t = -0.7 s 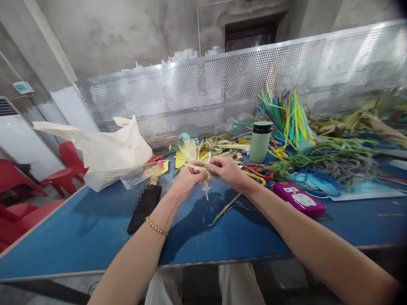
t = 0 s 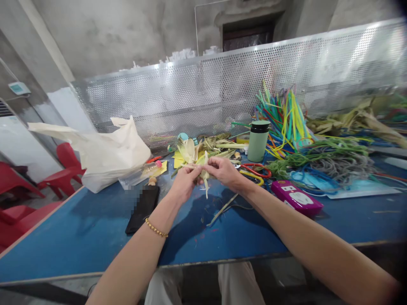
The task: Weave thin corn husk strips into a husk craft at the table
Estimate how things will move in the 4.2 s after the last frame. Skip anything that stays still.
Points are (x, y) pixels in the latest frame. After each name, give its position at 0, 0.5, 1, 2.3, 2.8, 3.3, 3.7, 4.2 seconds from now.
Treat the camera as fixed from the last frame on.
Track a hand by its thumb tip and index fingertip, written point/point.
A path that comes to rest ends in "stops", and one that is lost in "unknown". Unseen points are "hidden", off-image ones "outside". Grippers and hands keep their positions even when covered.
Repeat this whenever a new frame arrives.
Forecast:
left hand: (207, 165)/(203, 172) (205, 168)/(203, 172) (210, 170)/(207, 175) (202, 166)/(197, 172) (202, 167)/(194, 174) (201, 166)/(195, 171) (204, 169)/(199, 172) (201, 168)/(198, 167)
right hand: (203, 166)/(209, 172) (202, 167)/(207, 170) (203, 164)/(211, 169) (204, 165)/(210, 174) (204, 175)/(205, 180) (201, 175)/(201, 178) (200, 172)/(203, 174) (202, 164)/(204, 172)

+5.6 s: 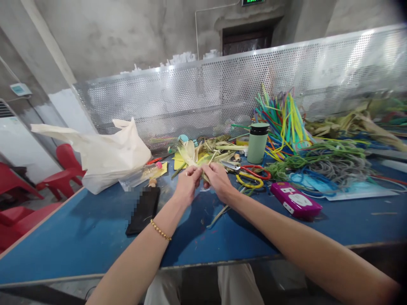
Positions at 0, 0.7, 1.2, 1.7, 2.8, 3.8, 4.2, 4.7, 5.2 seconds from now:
left hand: (206, 168)/(201, 175) (203, 174)/(200, 180) (204, 174)/(201, 180) (202, 171)/(201, 167) (202, 167)/(203, 174) (201, 166)/(197, 169) (196, 162)/(195, 170) (206, 171)/(205, 174) (206, 172)/(202, 174)
right hand: (203, 163)/(206, 173) (206, 162)/(213, 172) (208, 161)/(209, 169) (206, 161)/(209, 171) (208, 158)/(206, 167) (199, 166)/(207, 174) (205, 162)/(213, 167) (202, 163)/(210, 170) (202, 164)/(206, 167)

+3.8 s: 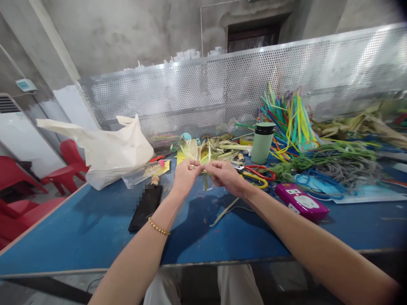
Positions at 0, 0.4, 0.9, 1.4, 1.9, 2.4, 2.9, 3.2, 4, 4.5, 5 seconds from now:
left hand: (205, 165)/(201, 168) (201, 161)/(199, 169) (210, 170)/(209, 173) (210, 172)/(206, 173) (210, 167)/(208, 171) (209, 170)/(207, 173) (207, 174)/(205, 175) (208, 173)/(207, 174) (214, 171)/(208, 174) (211, 171)/(204, 175) (213, 179)/(207, 181)
right hand: (203, 165)/(211, 174) (209, 161)/(217, 166) (206, 162)/(214, 170) (206, 163)/(210, 166) (206, 161)/(210, 165) (206, 162)/(208, 167) (209, 163)/(211, 166) (208, 161)/(211, 163) (207, 164)/(211, 166) (218, 154)/(221, 162) (204, 172)/(204, 175)

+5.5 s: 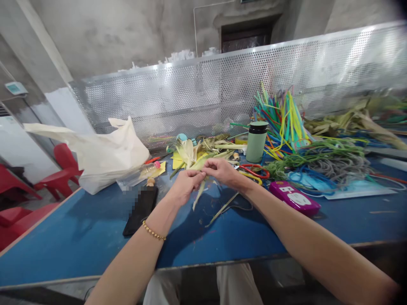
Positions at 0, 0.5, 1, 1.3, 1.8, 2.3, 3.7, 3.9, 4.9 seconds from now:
left hand: (209, 176)/(202, 182) (213, 179)/(206, 183) (213, 185)/(207, 188) (211, 180)/(206, 182) (204, 175)/(201, 176) (202, 173)/(196, 180) (202, 173)/(198, 173) (202, 174)/(198, 175) (203, 173)/(202, 172)

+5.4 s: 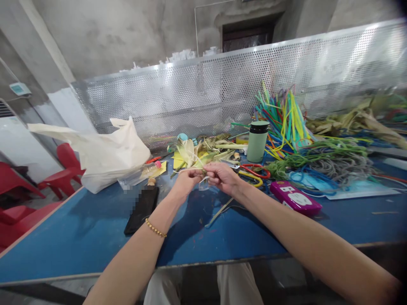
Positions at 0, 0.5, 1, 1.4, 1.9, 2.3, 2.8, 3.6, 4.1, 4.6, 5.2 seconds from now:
woven corn husk strips: (203, 172) (200, 169) (198, 169) (199, 169) (199, 168) (199, 168) (196, 168) (200, 172) (203, 175) (205, 180) (206, 178)
left hand: (205, 178)/(206, 177) (205, 170)/(203, 170) (202, 169)/(199, 170) (204, 171)/(199, 169) (201, 170)/(198, 169) (202, 170)/(198, 171) (197, 166)/(195, 166) (206, 172)/(202, 176) (208, 177)/(206, 179) (212, 182)/(204, 188) (214, 179)/(211, 185)
right hand: (202, 169)/(211, 171) (201, 167)/(206, 171) (200, 172)/(204, 174) (202, 170)/(204, 174) (201, 169)/(201, 173) (200, 169)/(201, 171) (198, 169)/(199, 172) (200, 167)/(202, 171) (200, 168)/(205, 173) (197, 174)/(199, 176) (202, 168)/(204, 170)

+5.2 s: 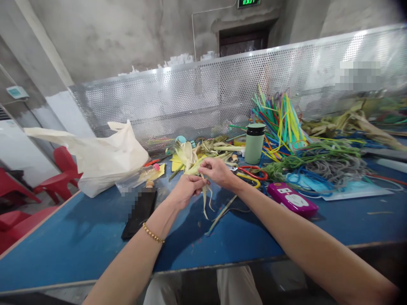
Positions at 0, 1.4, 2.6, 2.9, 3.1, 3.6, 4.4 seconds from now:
woven corn husk strips: (204, 180) (198, 177) (195, 174) stops
left hand: (211, 181)/(209, 188) (202, 180)/(198, 181) (196, 174)/(192, 173) (198, 174)/(194, 174) stops
right hand: (199, 170)/(202, 172) (200, 176)/(203, 179) (198, 176)/(193, 173) (197, 176)/(193, 178) (197, 177)/(193, 180) (198, 179)/(194, 181) (197, 172)/(201, 177)

